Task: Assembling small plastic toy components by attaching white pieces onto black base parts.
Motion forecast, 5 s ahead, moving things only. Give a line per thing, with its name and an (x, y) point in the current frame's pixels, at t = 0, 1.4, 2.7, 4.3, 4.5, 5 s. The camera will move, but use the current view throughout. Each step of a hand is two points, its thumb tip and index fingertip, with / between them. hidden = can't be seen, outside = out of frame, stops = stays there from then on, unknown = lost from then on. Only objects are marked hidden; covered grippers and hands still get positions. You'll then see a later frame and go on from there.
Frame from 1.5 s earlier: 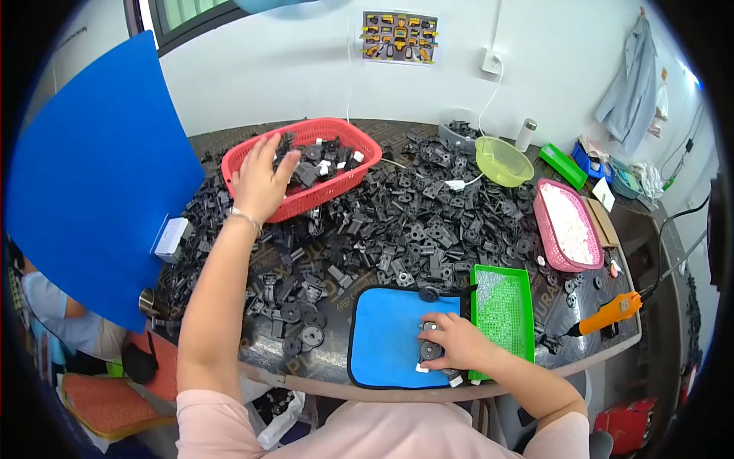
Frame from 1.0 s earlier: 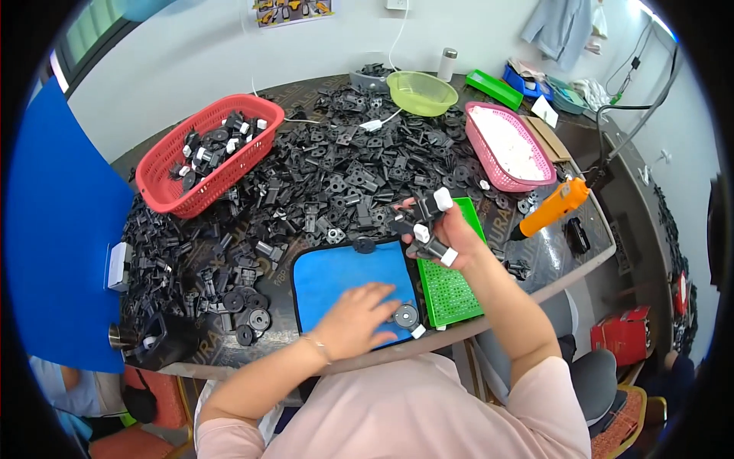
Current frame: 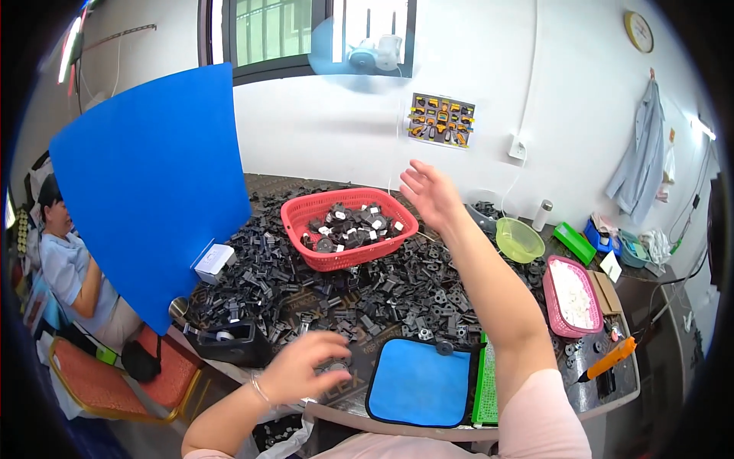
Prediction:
pink basket of white pieces: (572, 296) (572, 296) (572, 296) (572, 296) (572, 296) (564, 284)
orange electric screwdriver: (610, 358) (610, 358) (610, 358) (610, 358) (610, 358) (604, 314)
right hand: (416, 163)/(410, 163) (542, 413)/(528, 403) (448, 440)/(439, 419) (510, 399)/(498, 379) (541, 358)/(536, 337) (579, 305)/(588, 322)

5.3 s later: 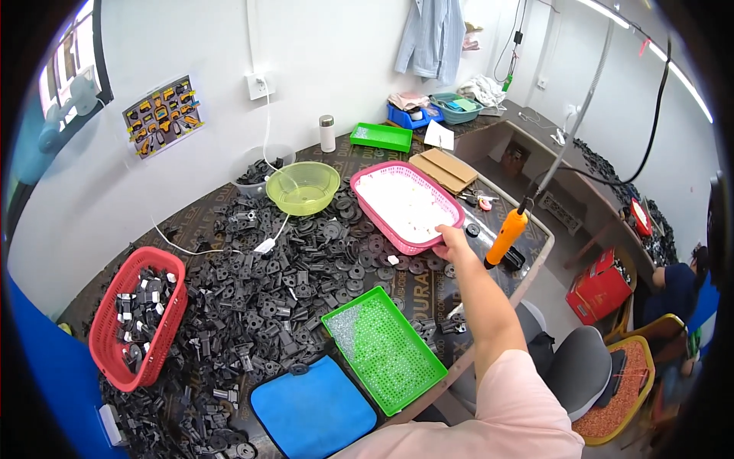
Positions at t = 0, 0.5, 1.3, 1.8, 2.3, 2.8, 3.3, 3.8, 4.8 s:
pink basket of white pieces: (407, 205) (443, 164) (470, 174) stops
yellow-green round colander: (303, 188) (303, 188) (303, 188) (303, 188) (303, 188) (306, 188) (372, 129) (323, 166) (377, 221)
orange electric screwdriver: (507, 236) (542, 246) (538, 243) (516, 225) (509, 266) (464, 241) (503, 245) (539, 278) (539, 278)
right hand: (436, 224)/(439, 224) (473, 198)/(471, 193) (462, 209)/(467, 216) (436, 226)/(448, 214) (397, 250)/(403, 233) (322, 186)/(328, 194) (377, 143)/(391, 133) (336, 168)/(325, 152) (404, 228)/(378, 191)

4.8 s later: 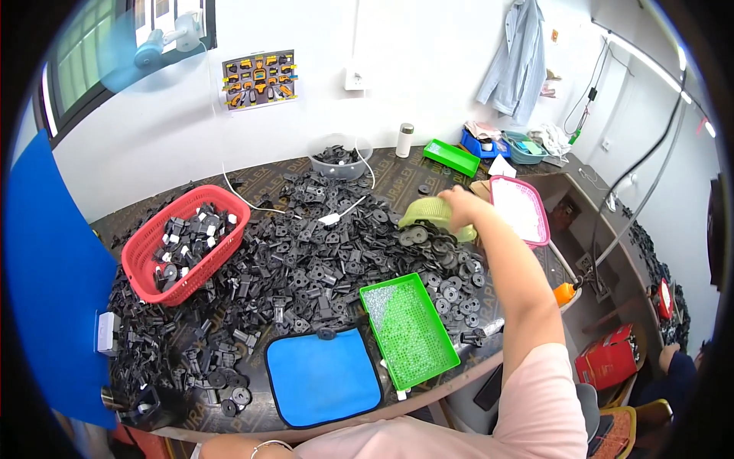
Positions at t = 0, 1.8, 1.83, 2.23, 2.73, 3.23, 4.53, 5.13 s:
yellow-green round colander: (435, 218) (372, 177) (374, 177) (354, 176) (312, 175) (295, 186) (439, 192) (408, 171)
white cable with inline switch: (329, 219) (222, 145) (219, 150) (259, 175) stops
left hand: outside (268, 155)/(249, 135) (281, 163)/(262, 140) (326, 227)/(309, 218) (300, 266)/(277, 240) (289, 276)/(262, 254) (283, 276)/(263, 256) (282, 278)/(264, 257)
right hand: (456, 230)/(442, 193) (401, 189)/(386, 170) (406, 191)/(390, 171) (407, 194)/(379, 162) (333, 197)/(326, 169) (329, 204)/(311, 170) (470, 201)/(450, 180) (431, 177)/(419, 167)

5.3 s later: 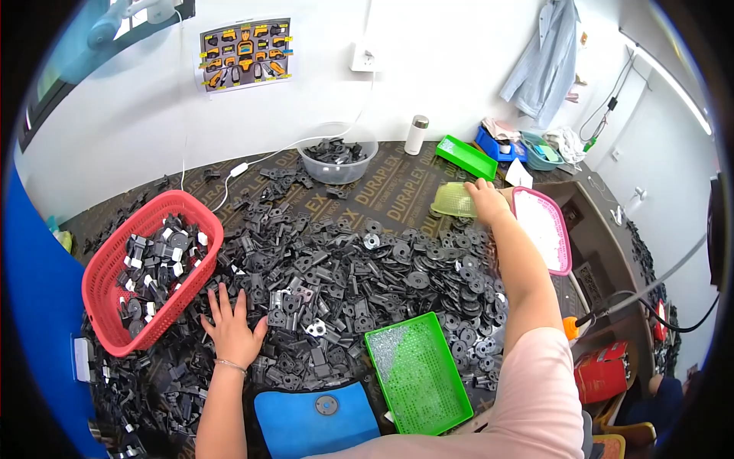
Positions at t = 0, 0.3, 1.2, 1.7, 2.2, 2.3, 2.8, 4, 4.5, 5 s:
red plastic basket of assembled parts: (153, 272) (153, 272) (153, 272) (153, 272) (153, 272) (153, 272) (152, 276) (58, 263) (39, 257) (47, 260)
yellow-green round colander: (459, 201) (490, 243) (458, 282) (298, 412) (436, 252) (429, 257) (404, 229) (132, 282) (85, 306) (110, 338)
left hand: (261, 323)/(239, 294) (264, 322)/(239, 294) (318, 452)/(289, 420) outside outside/(183, 453) outside/(164, 429) (110, 339)/(125, 333) (32, 313)/(39, 300) unknown
right hand: (478, 206)/(466, 185) (507, 255)/(495, 216) (480, 291)/(482, 254) (359, 392)/(339, 384) (473, 249)/(454, 249) (471, 248)/(452, 254) (445, 239)/(428, 237) (157, 289)/(126, 260) (90, 309)/(75, 297) (124, 331)/(98, 322)

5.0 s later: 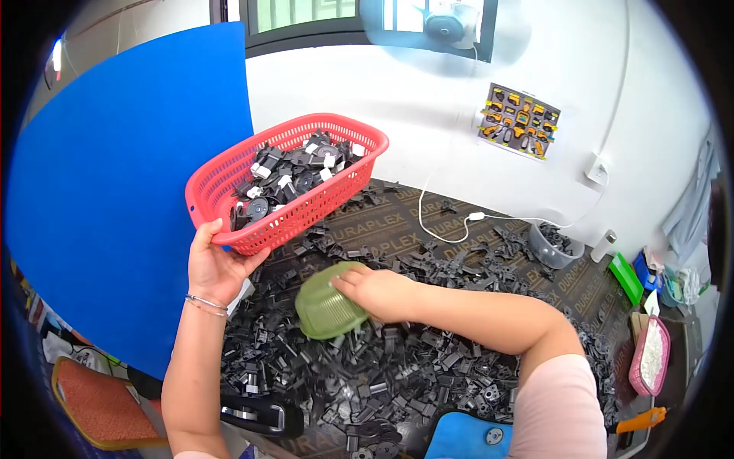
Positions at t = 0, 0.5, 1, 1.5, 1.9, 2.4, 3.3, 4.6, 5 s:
red plastic basket of assembled parts: (287, 182) (287, 180) (307, 196) (358, 198) (398, 217) (393, 227) (309, 305) (313, 290) (313, 290)
yellow-green round colander: (336, 301) (330, 220) (383, 298) (444, 231) (471, 295) (573, 275) (562, 293) stops
left hand: (219, 216)/(238, 207) (219, 225)/(240, 213) (258, 221)/(268, 214) (323, 224)/(329, 220) (352, 236)/(358, 236) (343, 255)/(348, 250) (296, 345)/(310, 341) (482, 408)/(489, 386) (472, 442)/(469, 426)
right hand: (372, 304)/(339, 281) (348, 226)/(336, 205) (415, 313)/(389, 280) (454, 255)/(450, 232) (496, 326)/(489, 288) (597, 292)/(584, 295) (546, 444)/(544, 427) (520, 398)/(526, 386) (529, 401)/(532, 394)

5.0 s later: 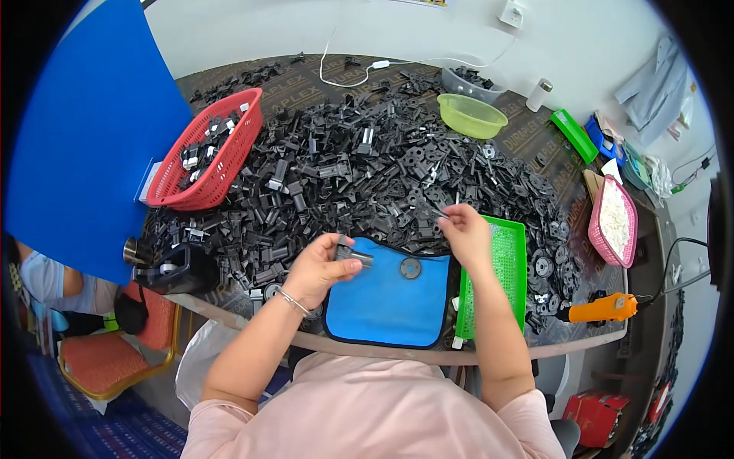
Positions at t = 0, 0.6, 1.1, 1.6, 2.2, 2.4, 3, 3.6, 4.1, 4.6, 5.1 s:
green tray with screws: (495, 278) (495, 278) (495, 278) (486, 269) (513, 258) (524, 247) stops
black plastic base part: (353, 256) (388, 273) (383, 297) (376, 287) (371, 286) (371, 286) (371, 286) (371, 286) (371, 288) stops
small flat black piece: (440, 213) (403, 272) (399, 299) hidden hidden hidden hidden hidden hidden hidden hidden
handful of white plastic pieces: hidden hidden hidden hidden (486, 264) (486, 264) (492, 263) (484, 275) (434, 275) (408, 297) (394, 296)
few white plastic pieces: hidden hidden hidden (459, 332) (459, 332) (459, 332) (459, 332) (460, 331) (473, 310) (456, 288) (421, 288)
left hand: (355, 260)/(351, 242) (376, 266)/(386, 259) (378, 304)/(382, 288) (366, 289)/(367, 278) (411, 328)/(420, 305) (457, 313)/(468, 288) (487, 285)/(494, 264) (481, 288)/(484, 280) (440, 285)/(439, 276) (401, 312)/(408, 285) (356, 310)/(360, 288)
right hand: (437, 222)/(441, 214) (403, 279)/(407, 262) (396, 305)/(394, 300) (485, 324)/(493, 311) (538, 314)/(540, 310) (554, 300)/(556, 295) (548, 304)/(550, 296) (466, 338)/(473, 327) (472, 316)/(476, 303) (461, 290)/(465, 277) (426, 292)/(421, 279)

